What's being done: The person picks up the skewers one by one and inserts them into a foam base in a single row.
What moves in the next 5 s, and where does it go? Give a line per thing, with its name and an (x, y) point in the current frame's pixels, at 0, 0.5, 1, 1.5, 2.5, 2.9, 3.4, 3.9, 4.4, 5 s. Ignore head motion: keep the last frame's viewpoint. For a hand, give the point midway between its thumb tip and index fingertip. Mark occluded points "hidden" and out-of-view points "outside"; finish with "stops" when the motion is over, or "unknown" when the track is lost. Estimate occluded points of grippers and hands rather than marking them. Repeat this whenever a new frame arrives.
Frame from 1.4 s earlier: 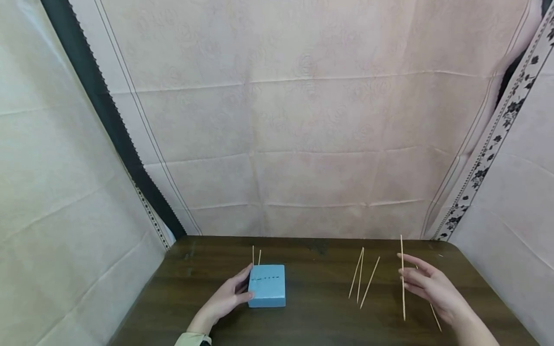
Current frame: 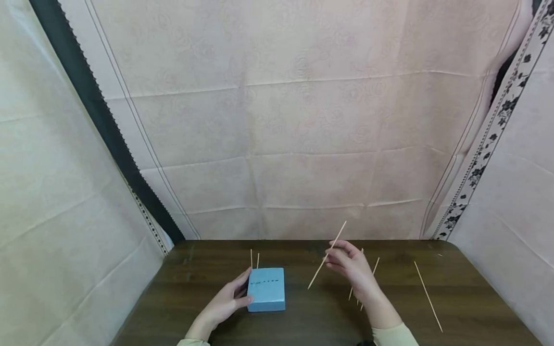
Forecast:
thin wooden skewer: (327, 255) (301, 254) (280, 254) (272, 256) (266, 260) stops
right hand: (327, 249) (302, 249) (279, 251) (268, 256) (262, 260) (261, 262) (261, 262) (260, 264) stops

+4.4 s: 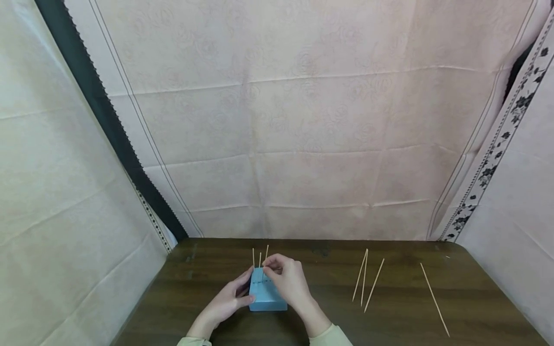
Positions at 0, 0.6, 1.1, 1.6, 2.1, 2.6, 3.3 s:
right hand: (261, 267) (262, 267) (265, 264) (267, 264) (274, 258) (281, 256) (307, 269)

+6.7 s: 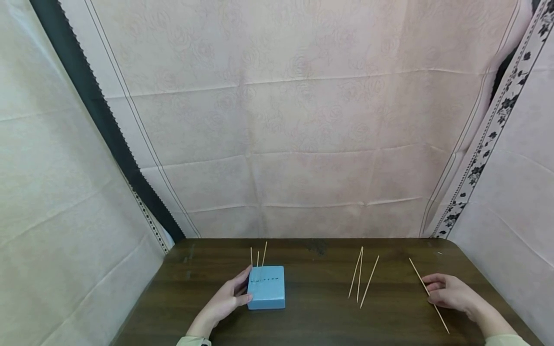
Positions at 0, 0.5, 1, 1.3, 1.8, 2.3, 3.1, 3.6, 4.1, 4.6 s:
thin wooden skewer: hidden (426, 292) (409, 283) (398, 277) (369, 265) (343, 249) (292, 249) (289, 249) (285, 251) (282, 252)

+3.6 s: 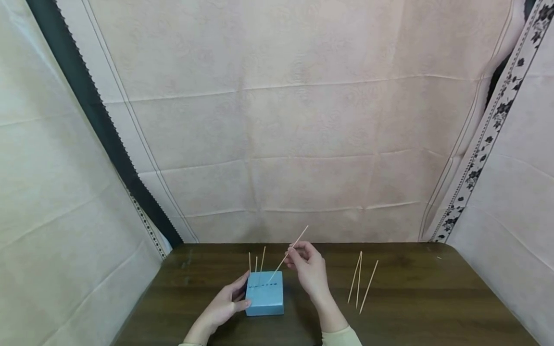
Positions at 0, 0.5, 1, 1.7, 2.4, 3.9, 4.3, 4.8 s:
thin wooden skewer: (287, 254) (283, 256) (280, 257) (276, 258) (274, 260) (269, 264) stops
right hand: (287, 249) (281, 253) (278, 254) (272, 256) (270, 258) (265, 266) stops

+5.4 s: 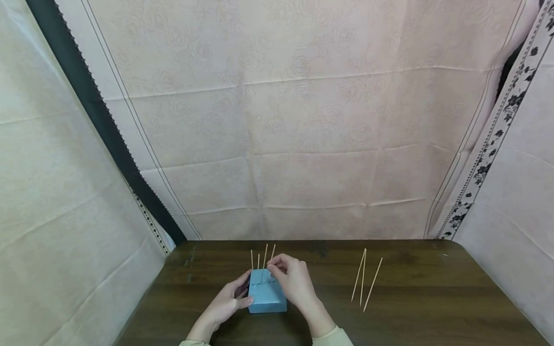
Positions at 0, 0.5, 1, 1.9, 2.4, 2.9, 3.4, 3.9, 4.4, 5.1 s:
thin wooden skewer: (373, 284) (373, 284) (373, 284) (373, 284) (373, 284) (373, 284) (373, 282) (373, 282) (389, 293) (400, 302)
right hand: (266, 266) (266, 267) (269, 266) (283, 259) (301, 256) (336, 265) (372, 275) (372, 277) (384, 286) (396, 293)

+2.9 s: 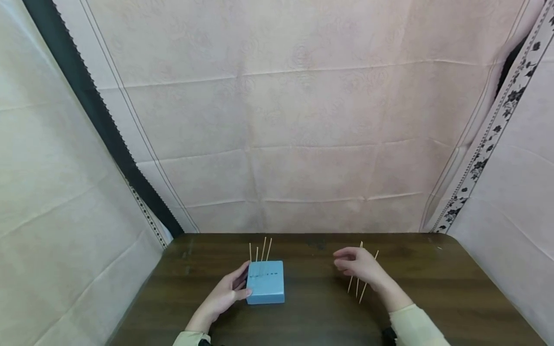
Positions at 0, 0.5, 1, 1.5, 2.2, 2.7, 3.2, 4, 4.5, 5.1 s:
thin wooden skewer: (368, 279) (369, 276) (369, 275) (385, 286) (395, 294) (398, 297) (396, 293) (373, 280) (362, 271) (351, 266)
right hand: (333, 259) (368, 268) (368, 270) (379, 279) (391, 285) (391, 285) (388, 278) (367, 263) (359, 253) (349, 251)

